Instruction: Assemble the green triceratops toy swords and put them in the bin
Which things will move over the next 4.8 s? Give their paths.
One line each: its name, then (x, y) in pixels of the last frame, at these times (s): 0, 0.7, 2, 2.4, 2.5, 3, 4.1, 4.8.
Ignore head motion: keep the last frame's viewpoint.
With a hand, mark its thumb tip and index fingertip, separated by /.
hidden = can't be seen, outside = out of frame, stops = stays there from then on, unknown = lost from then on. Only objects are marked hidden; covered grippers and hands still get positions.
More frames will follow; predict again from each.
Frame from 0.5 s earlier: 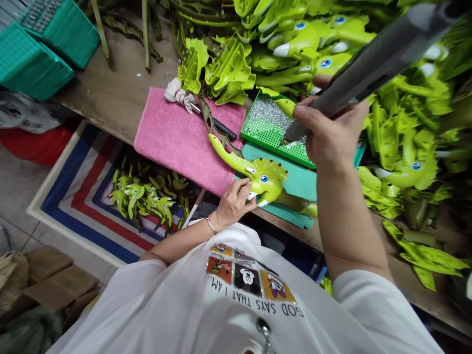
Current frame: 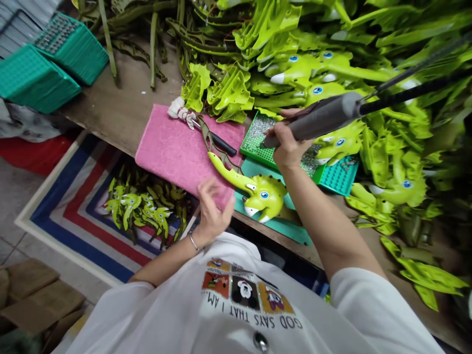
grey electric screwdriver: (317, 118) (310, 113) (237, 114) (310, 160) (309, 162) (279, 156) (310, 180) (399, 205)
green triceratops toy sword: (263, 197) (263, 196) (254, 198) (260, 199) (259, 198) (258, 200) (258, 199) (266, 195)
left hand: (233, 197)/(217, 178) (228, 164)/(217, 164) (223, 157)/(221, 161) (236, 164)/(221, 162) (236, 164)/(221, 162) (236, 162)/(220, 161) (246, 173)/(221, 162) (245, 172)/(220, 160)
right hand: (276, 120)/(280, 125) (271, 117)/(279, 118) (196, 140)/(212, 133) (251, 165)/(255, 155) (250, 166)/(254, 156) (230, 168)/(240, 165) (253, 182)/(260, 175) (331, 189)/(330, 183)

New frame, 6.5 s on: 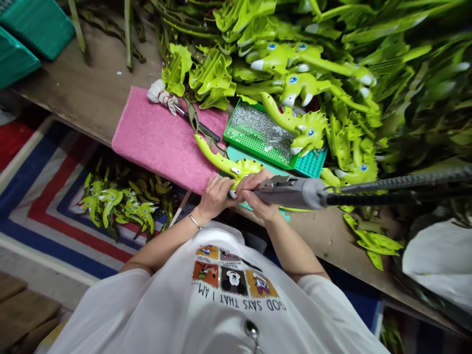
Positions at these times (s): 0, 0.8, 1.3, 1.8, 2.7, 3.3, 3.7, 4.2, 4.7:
grey electric screwdriver: (288, 193) (291, 105) (337, 106) (379, 168) (369, 187) (369, 189) (357, 188) (329, 184) (359, 197)
green triceratops toy sword: (243, 174) (241, 179) (220, 170) (220, 168) stops
left hand: (239, 193)/(235, 183) (233, 198)/(242, 161) (227, 192)/(227, 147) (250, 166)/(246, 169) (252, 173)/(246, 175) (254, 179)/(253, 179) (252, 186)/(250, 191) (252, 185)/(249, 188) (252, 185)/(248, 186)
right hand: (239, 194)/(246, 191) (255, 108)/(257, 115) (285, 107)/(281, 114) (308, 156)/(310, 150) (303, 172)/(304, 166) (304, 175)/(307, 171) (294, 175)/(295, 172) (274, 180)/(281, 177) (290, 187)/(297, 178)

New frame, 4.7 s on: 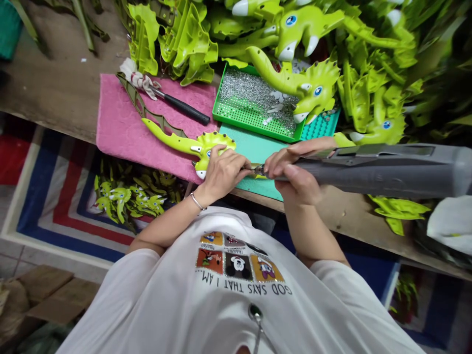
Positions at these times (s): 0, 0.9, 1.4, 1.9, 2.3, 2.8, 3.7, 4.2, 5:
grey electric screwdriver: (376, 170) (347, 179) (337, 182) (335, 76) (286, 69) (280, 66) (317, 161) (290, 114) (262, 63)
green triceratops toy sword: (210, 153) (211, 154) (212, 155) (209, 154) (213, 154) (215, 156) (216, 153) (213, 154) (194, 152)
left hand: (251, 167)/(247, 169) (249, 175)/(255, 167) (249, 175)/(254, 167) (240, 172)/(242, 143) (230, 175)/(223, 134) (229, 174)/(230, 134) (232, 170)/(232, 135) (227, 174)/(227, 135) (251, 182)/(244, 154)

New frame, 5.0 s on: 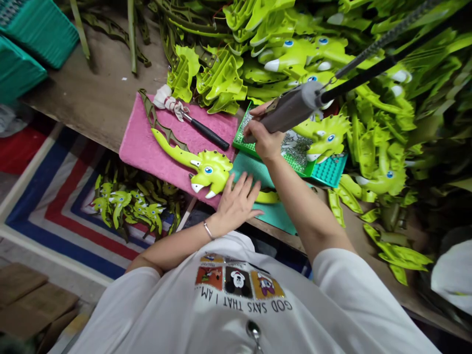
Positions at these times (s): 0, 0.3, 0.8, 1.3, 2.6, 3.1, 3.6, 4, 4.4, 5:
grey electric screwdriver: (289, 110) (411, 197) (386, 227) (405, 191) (321, 128) stops
green triceratops toy sword: (210, 172) (209, 171) (209, 170) (210, 171) (170, 207) (175, 206) (181, 204) (184, 205) (180, 207) (161, 224)
cloth-wrapped hammer with black handle: (190, 119) (190, 119) (190, 119) (190, 119) (187, 121) (193, 111) (203, 196) (208, 204) (205, 198) (232, 161)
left hand: (262, 210)/(258, 182) (260, 202)/(260, 182) (260, 202)/(261, 182) (262, 205)/(261, 181) (166, 220)/(148, 202) unknown
right hand: (249, 115)/(251, 113) (333, 178)/(341, 168) (311, 204)/(320, 203) (316, 188)/(324, 173) (200, 136)/(197, 132) (188, 114)/(188, 112) (221, 209)/(207, 186) (225, 219)/(206, 197) (226, 212)/(211, 191) (236, 187)/(232, 162)

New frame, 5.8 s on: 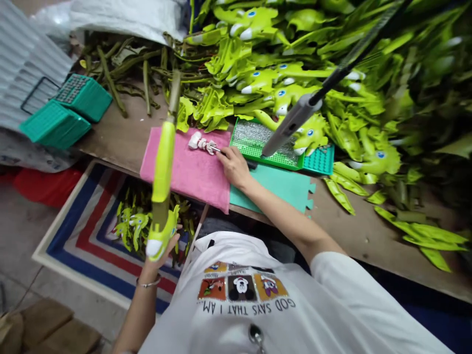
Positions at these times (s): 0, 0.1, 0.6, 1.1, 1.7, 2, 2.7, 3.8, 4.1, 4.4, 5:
green triceratops toy sword: (162, 232) (159, 228) (183, 168) (217, 174) (214, 182) (218, 183) (142, 219) (117, 222) (112, 222) (112, 222) hidden
open green toy sword half with olive blade: (212, 108) (212, 108) (212, 108) (212, 108) (212, 108) (212, 108) (212, 108) (212, 108) (212, 108) (212, 108) (207, 148)
left hand: (177, 233)/(176, 224) (178, 230)/(178, 224) (199, 187)/(201, 192) (220, 192)/(236, 178) (234, 193)/(231, 198) (233, 194)/(231, 195) (167, 215)/(176, 216) unknown
right hand: (223, 160)/(216, 161) (229, 164)/(221, 166) (286, 148)/(276, 148) unknown

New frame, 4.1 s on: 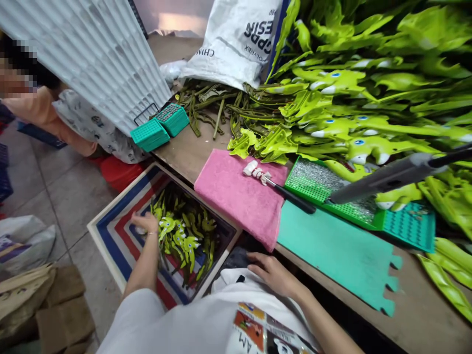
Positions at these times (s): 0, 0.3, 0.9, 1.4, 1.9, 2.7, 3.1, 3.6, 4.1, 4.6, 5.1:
open green toy sword half with olive blade: (274, 144) (274, 144) (270, 176) (364, 253) (342, 250) (355, 255) (357, 257) (347, 251) (348, 250) (348, 253) (354, 252)
left hand: (159, 194)/(153, 189) (234, 165)/(233, 159) (276, 199)/(275, 200) (324, 250)/(349, 242) (310, 242)/(316, 227) (318, 244)/(330, 234) (317, 245)/(329, 234) (323, 246)/(331, 236) (317, 249)/(330, 241) (322, 252)/(322, 257) (334, 256)/(329, 262)
right hand: (248, 264)/(244, 254) (255, 267)/(247, 251) (315, 245)/(299, 228) (409, 258)/(399, 250) (414, 211)/(418, 213) (396, 245)/(398, 243) (415, 208)/(408, 204) (367, 271)/(382, 271) (341, 274)/(330, 268) (336, 278)/(328, 277) (348, 270)/(347, 271)

